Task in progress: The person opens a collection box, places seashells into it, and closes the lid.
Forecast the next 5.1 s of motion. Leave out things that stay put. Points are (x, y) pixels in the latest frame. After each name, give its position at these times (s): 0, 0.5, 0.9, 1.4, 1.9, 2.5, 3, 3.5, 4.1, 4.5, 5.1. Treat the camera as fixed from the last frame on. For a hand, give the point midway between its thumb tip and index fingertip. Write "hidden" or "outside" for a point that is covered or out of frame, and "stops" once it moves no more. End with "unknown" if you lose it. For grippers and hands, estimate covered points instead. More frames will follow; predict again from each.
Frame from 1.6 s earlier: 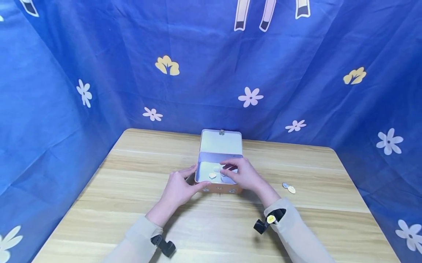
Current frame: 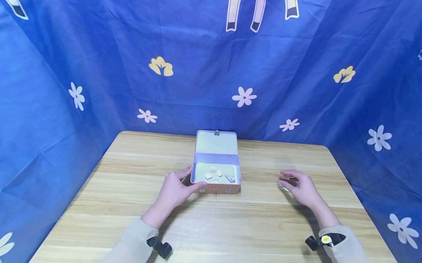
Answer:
gray seashell: (280, 184) (280, 184) (280, 183) (281, 184) (282, 185) (283, 184) (279, 180) (266, 171) (249, 165) (241, 164) (226, 165)
right hand: (270, 178) (268, 184) (267, 183) (267, 183) (268, 185) (269, 184) (266, 179) (253, 170) (235, 164) (226, 165) (212, 167)

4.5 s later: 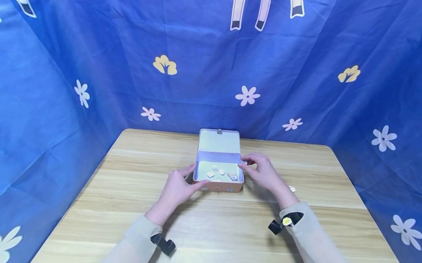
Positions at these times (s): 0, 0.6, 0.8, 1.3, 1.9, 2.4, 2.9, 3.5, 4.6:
gray seashell: (243, 162) (229, 164) (224, 165) (219, 168) (217, 172) stops
right hand: (229, 163) (214, 165) (209, 166) (204, 169) (204, 168) (206, 166) (233, 163) (265, 172) (278, 189)

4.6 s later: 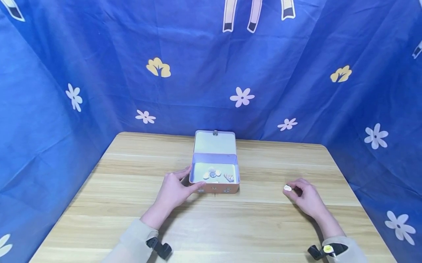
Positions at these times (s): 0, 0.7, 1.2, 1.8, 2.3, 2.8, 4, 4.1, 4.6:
cream oval seashell: (288, 188) (287, 184) (277, 174) (255, 167) (235, 162) (222, 163) (216, 176) stops
right hand: (275, 189) (275, 186) (264, 175) (242, 168) (222, 164) (208, 166) (204, 169) (204, 169) (210, 166)

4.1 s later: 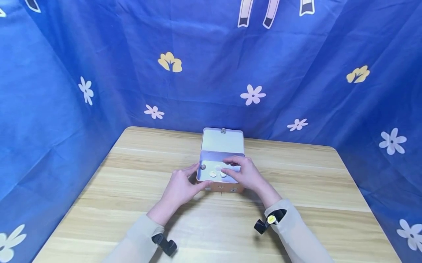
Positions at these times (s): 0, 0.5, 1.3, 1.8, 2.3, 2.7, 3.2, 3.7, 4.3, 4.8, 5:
left hand: (194, 172) (194, 167) (191, 159) (191, 149) (189, 145) (189, 144) (190, 143) (193, 141) stops
right hand: (211, 167) (218, 164) (229, 158) (234, 154) (239, 150) (239, 150) (238, 148) (234, 147) stops

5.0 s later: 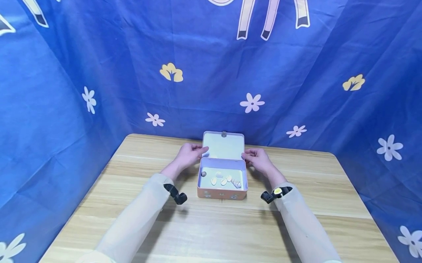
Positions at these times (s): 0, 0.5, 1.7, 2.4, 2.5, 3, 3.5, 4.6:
right hand: (231, 155) (232, 153) (234, 152) (234, 154) (234, 154) (235, 156) (235, 158) (233, 168)

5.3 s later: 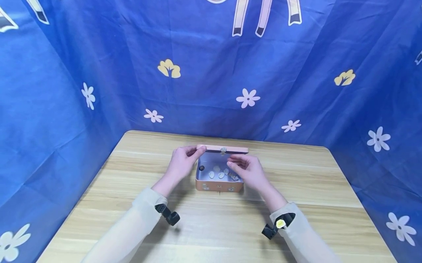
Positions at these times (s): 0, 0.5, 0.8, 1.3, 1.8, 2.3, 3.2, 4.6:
left hand: (192, 148) (191, 149) (191, 151) (191, 154) (193, 160) (193, 165) (193, 170) (193, 174)
right hand: (217, 161) (213, 161) (212, 164) (211, 170) (211, 179) (210, 183) (210, 189) (210, 194)

